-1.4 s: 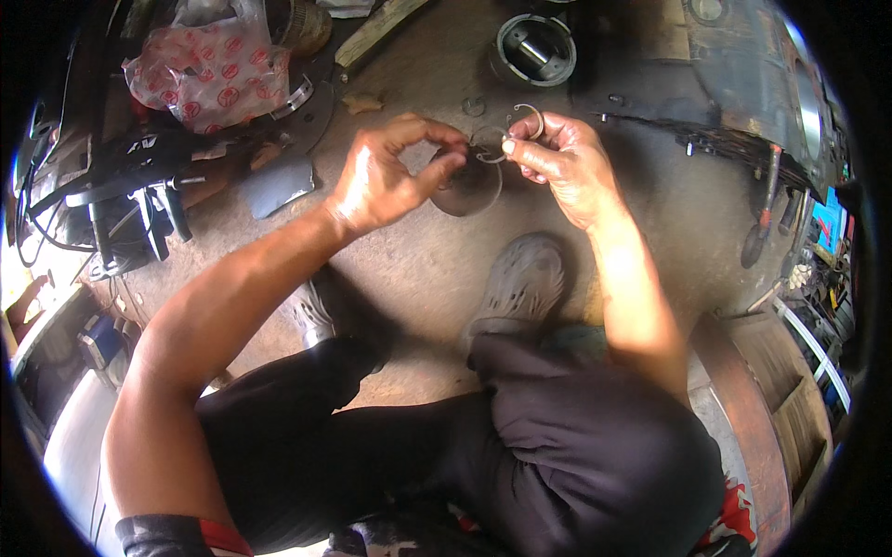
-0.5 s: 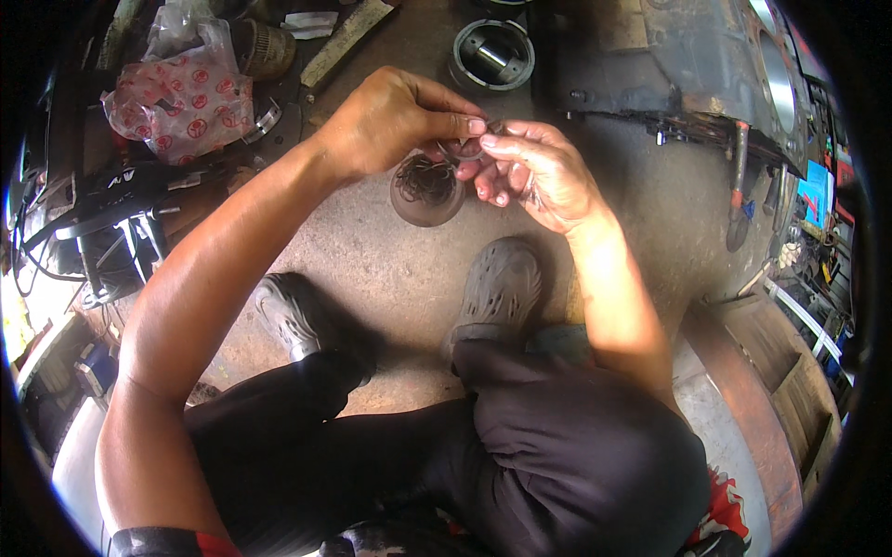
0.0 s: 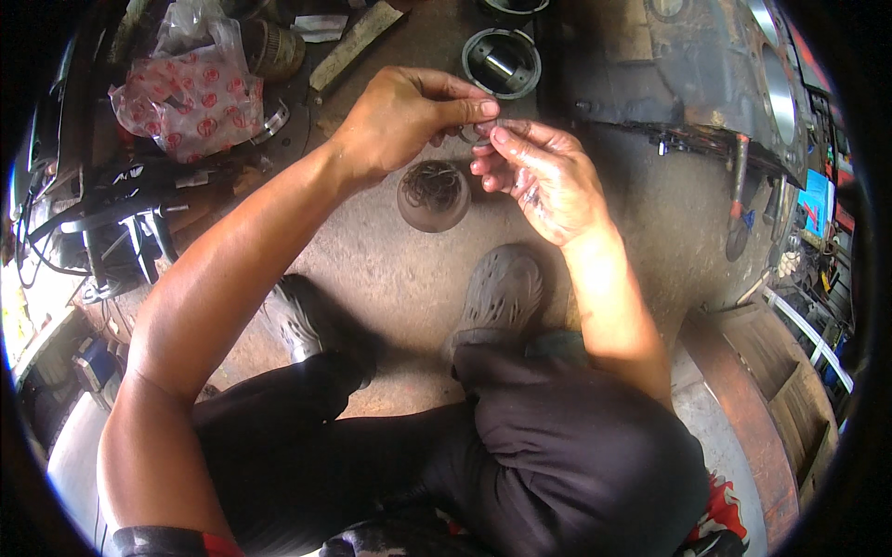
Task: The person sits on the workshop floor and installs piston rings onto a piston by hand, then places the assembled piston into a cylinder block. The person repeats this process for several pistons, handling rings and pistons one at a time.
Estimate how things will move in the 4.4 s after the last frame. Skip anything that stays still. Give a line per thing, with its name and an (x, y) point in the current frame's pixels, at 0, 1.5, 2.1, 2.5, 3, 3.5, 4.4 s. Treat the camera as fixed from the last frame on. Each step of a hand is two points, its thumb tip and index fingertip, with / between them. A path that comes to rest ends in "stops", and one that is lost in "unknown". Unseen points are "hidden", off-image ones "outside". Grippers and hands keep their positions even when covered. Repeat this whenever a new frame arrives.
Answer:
steel circlip ring: (530, 194) (509, 137) (513, 130) (521, 92) (519, 107) (527, 111) hidden
steel circlip ring: (477, 130) (509, 137) (513, 130) (521, 92) (519, 107) (527, 111) (492, 147)
left hand: (491, 114)/(485, 107) (480, 170)/(517, 112) (477, 158)/(519, 96) (492, 112)/(490, 100) (514, 140)/(504, 123) (511, 141)/(507, 130) (449, 130)/(445, 103)
right hand: (503, 131)/(482, 130) (536, 159)/(496, 149) (547, 137)/(509, 135) (540, 108)/(506, 107) (504, 146)/(518, 79) (513, 153)/(531, 85) (477, 171)/(496, 132)

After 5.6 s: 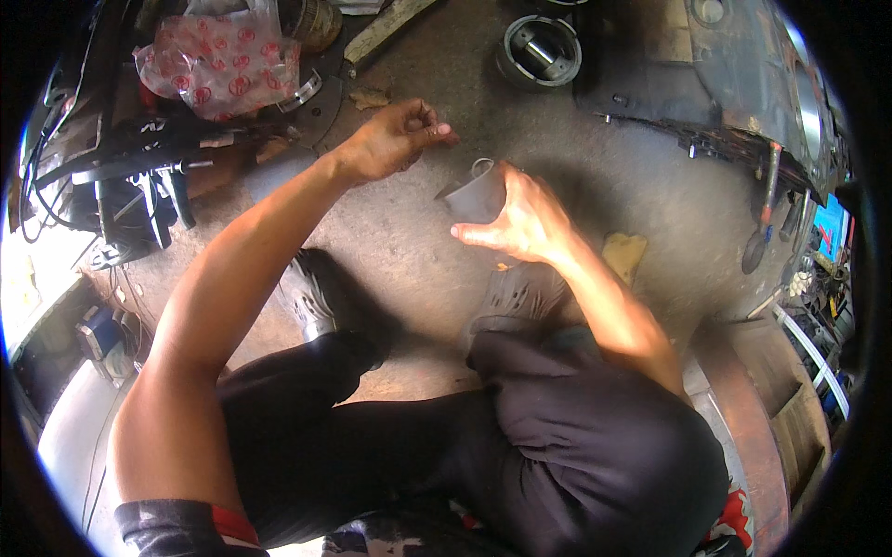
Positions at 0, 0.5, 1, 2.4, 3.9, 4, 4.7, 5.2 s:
translucent plastic cup: (474, 196) (488, 199) (502, 192) (544, 188) (563, 187) stops
tangled bunch of metal circlips: (466, 179) (469, 190) (483, 170) (479, 161) (479, 173) (477, 169) (492, 128) (500, 122)
left hand: (450, 128)/(434, 133) (441, 136)/(427, 138) (444, 131)/(435, 124) (433, 140)/(430, 125) (482, 168)/(489, 148) (484, 162)/(487, 143) (496, 97)/(489, 93) (441, 113)/(433, 108)
right hand: (461, 232)/(490, 179) (485, 240)/(513, 189) (503, 231)/(524, 177) (553, 240)/(545, 153) (563, 226)/(603, 140) (571, 222)/(607, 140) (512, 137)/(518, 118) (535, 121)/(538, 117)

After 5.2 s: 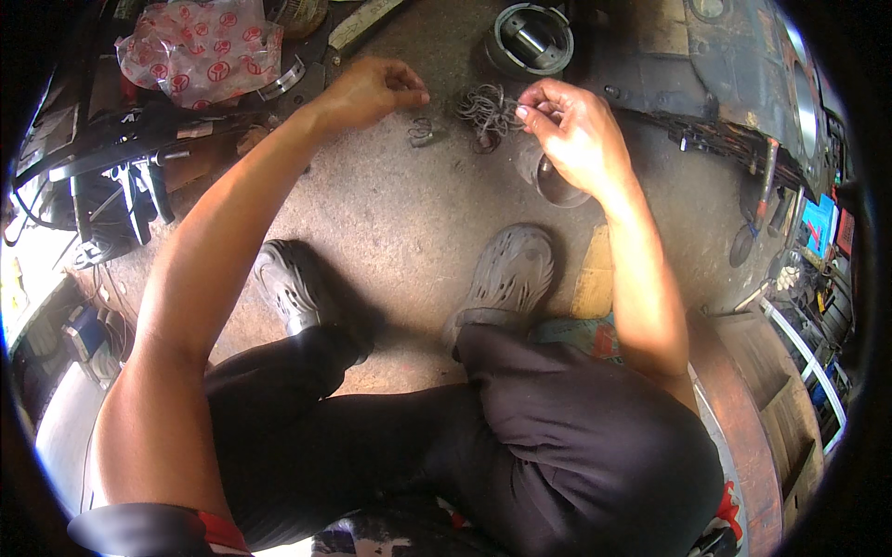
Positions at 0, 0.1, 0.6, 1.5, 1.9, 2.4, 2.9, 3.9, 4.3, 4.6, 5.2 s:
tangled bunch of metal circlips: (488, 110) (491, 113) (507, 113) (473, 120) (465, 128) (458, 126) (455, 127) (474, 126) (470, 111) (458, 118) (455, 116)
left hand: (427, 101)/(419, 96) (430, 114)/(421, 109) (462, 126)/(466, 97) (443, 104)/(448, 102) (434, 107)/(441, 103) (426, 122)/(431, 98) (430, 103)/(439, 93) (486, 210)/(489, 191) (468, 166)/(466, 152) (441, 152)/(437, 149) (423, 170)/(427, 172)
right hand: (524, 110)/(528, 106) (525, 111)/(528, 106) (533, 106)/(531, 106) (522, 130)/(518, 123) (509, 150)/(499, 142) (494, 130)/(486, 126) (495, 132)/(479, 124) (514, 108)/(496, 106) (491, 88)/(474, 82) (474, 114)/(463, 102) (452, 182)/(450, 156)

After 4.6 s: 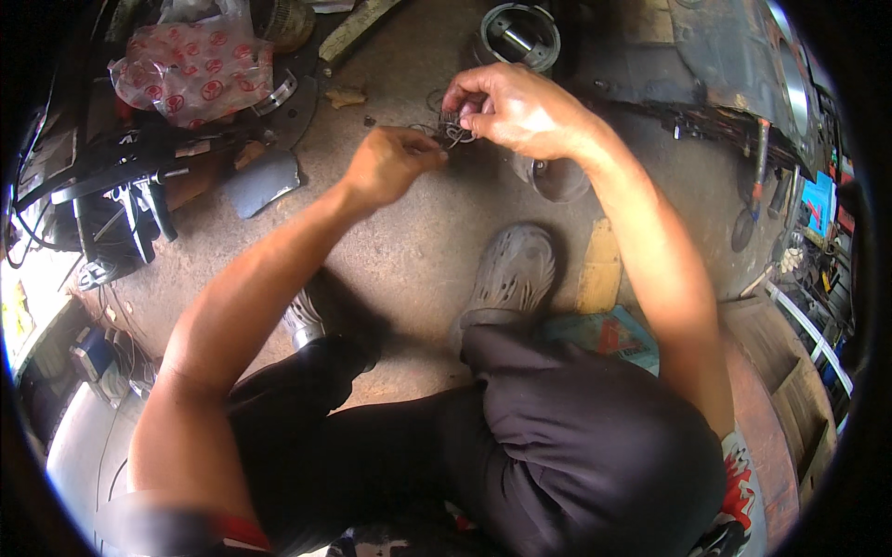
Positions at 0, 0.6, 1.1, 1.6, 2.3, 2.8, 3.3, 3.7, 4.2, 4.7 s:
tangled bunch of metal circlips: (450, 123) (471, 103) stops
steel circlip ring: hidden hidden hidden hidden hidden hidden (410, 111) (441, 135) (438, 134) (512, 83)
steel circlip ring: hidden (437, 179) (434, 182) (440, 184) (431, 173) (459, 144) (474, 95) (442, 119) (441, 130) (512, 83)
left hand: (436, 157)/(432, 154) (420, 176)/(424, 177) (422, 180)/(422, 179) (426, 180)/(426, 180) (420, 170)/(415, 164) (442, 140)/(439, 134) (360, 26)/(461, 68) (355, 25)/(488, 90) (350, 21)/(477, 82) (494, 149)/(493, 47)
right hand: (466, 117)/(454, 106) (449, 185)/(446, 160) (457, 159)/(454, 152) (458, 176)/(457, 166) (459, 169)/(461, 165) (470, 138)/(471, 129) (491, 95)/(484, 88) (459, 115)/(453, 109) (448, 113)/(447, 109) (511, 75)/(502, 65)

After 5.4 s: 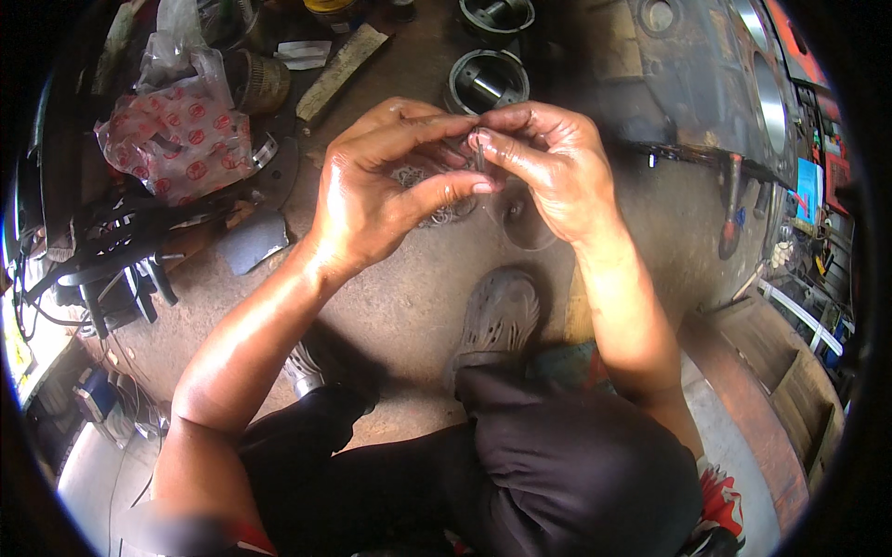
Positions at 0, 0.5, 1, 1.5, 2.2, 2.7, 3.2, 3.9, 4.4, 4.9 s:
left hand: (474, 193)/(473, 125) (473, 196)/(477, 125) (473, 199)/(474, 127) (482, 205)/(477, 131) (482, 205)/(477, 132) (478, 190)/(487, 128) (480, 190)/(485, 126) (479, 215)/(479, 132) (480, 204)/(476, 132) (484, 209)/(481, 133)
right hand: (479, 136)/(469, 128) (485, 137)/(475, 133) (491, 182)/(476, 134) (488, 193)/(482, 138) (485, 206)/(497, 130) (487, 203)/(499, 126) (484, 192)/(507, 126) (483, 203)/(507, 145) (499, 189)/(489, 153) (541, 145)/(495, 151)

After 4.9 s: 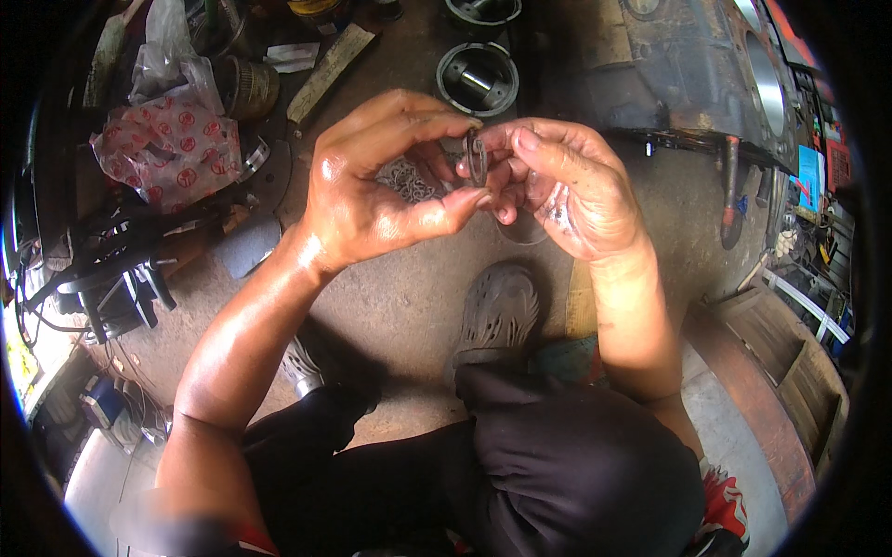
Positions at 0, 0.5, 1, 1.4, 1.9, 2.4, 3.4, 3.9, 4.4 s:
steel circlip ring: (475, 159) (499, 165) (517, 177) (545, 207) (486, 189) (492, 189) (492, 190) (487, 213) (520, 212)
steel circlip ring: (478, 159) (500, 165) (519, 177) (547, 207) (488, 189) (493, 190) (493, 190) (489, 213) (523, 212)
left hand: (471, 203)/(465, 126) (490, 206)/(484, 129) (505, 222)/(506, 140) (516, 250)/(551, 162) (467, 185)/(472, 145) (475, 195)/(479, 160) (479, 199)/(483, 161) (481, 212)/(508, 188) (479, 211)/(504, 190)
right hand: (526, 135)/(480, 144) (533, 173)/(485, 148) (546, 204)/(495, 138) (562, 255)/(530, 144) (493, 217)/(505, 155) (494, 214)/(508, 161) (498, 212)/(507, 157) (498, 238)/(507, 177) (519, 258)/(527, 171)

